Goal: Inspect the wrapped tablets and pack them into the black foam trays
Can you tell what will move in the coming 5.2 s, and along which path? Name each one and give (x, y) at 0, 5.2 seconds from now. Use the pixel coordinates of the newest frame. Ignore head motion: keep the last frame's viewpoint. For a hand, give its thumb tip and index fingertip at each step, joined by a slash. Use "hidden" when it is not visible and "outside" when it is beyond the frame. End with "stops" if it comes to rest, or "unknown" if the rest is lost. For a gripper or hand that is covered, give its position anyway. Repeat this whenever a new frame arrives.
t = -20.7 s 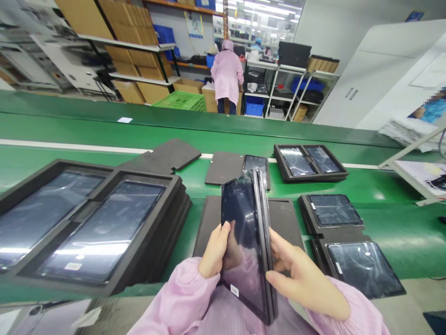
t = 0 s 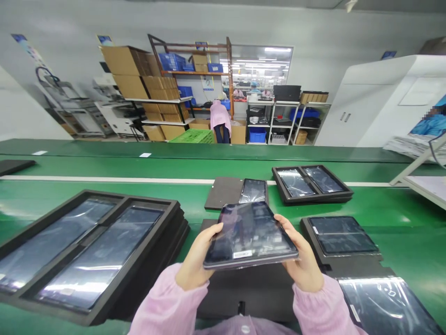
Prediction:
wrapped tablet bundle: (249, 234) (272, 262)
left hand: (226, 223)/(229, 225) (247, 196)/(243, 196)

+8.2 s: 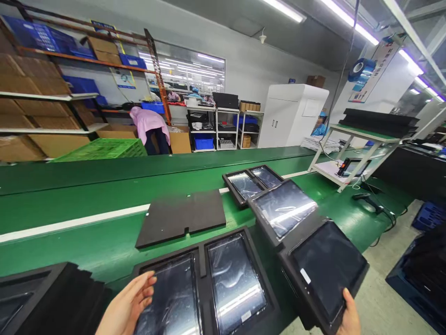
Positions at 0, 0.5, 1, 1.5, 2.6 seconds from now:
black foam tray: (206, 290) (207, 300) (209, 295) stops
left hand: (150, 278)/(153, 273) outside outside outside outside
right hand: (337, 288)/(328, 284) (336, 287)/(335, 270) (279, 268)/(283, 264) (237, 288)/(237, 288) (239, 298)/(239, 298)

